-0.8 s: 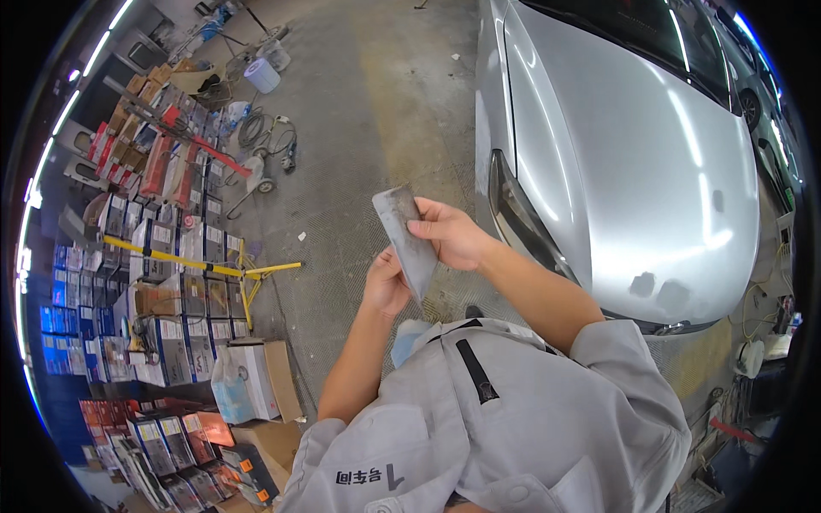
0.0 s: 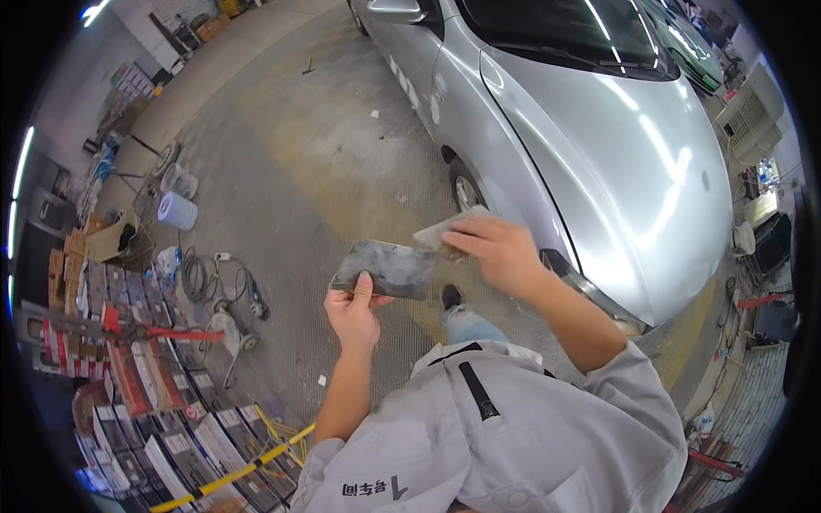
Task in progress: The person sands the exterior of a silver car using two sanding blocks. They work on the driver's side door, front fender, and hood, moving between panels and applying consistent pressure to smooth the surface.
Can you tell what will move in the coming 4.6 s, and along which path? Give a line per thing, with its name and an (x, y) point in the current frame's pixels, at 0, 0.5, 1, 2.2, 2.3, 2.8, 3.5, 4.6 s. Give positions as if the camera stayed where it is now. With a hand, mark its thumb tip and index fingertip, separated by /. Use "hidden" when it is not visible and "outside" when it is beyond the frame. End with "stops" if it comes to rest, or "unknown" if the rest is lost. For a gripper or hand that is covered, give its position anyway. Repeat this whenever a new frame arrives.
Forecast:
dark gray sandpaper sheet: (385, 269) (324, 105) (379, 88) (414, 78) (414, 78) (416, 81) (421, 83) (471, 87)
gray-beige sanding pad: (449, 231) (417, 130) (519, 153) (519, 131) (519, 130) (515, 128) (519, 127) (495, 93)
left hand: (363, 272)/(369, 266) (315, 118)/(316, 120) (366, 81)/(368, 83) (406, 67)/(408, 71) (406, 68)/(408, 71) (408, 70)/(410, 73) (411, 73)/(413, 76) (468, 76)/(474, 79)
right hand: (472, 255)/(446, 238) (425, 142)/(417, 134) (511, 164)/(516, 157) (503, 139)/(514, 123) (503, 139)/(514, 123) (502, 135)/(510, 120) (503, 135)/(512, 119) (490, 96)/(495, 93)

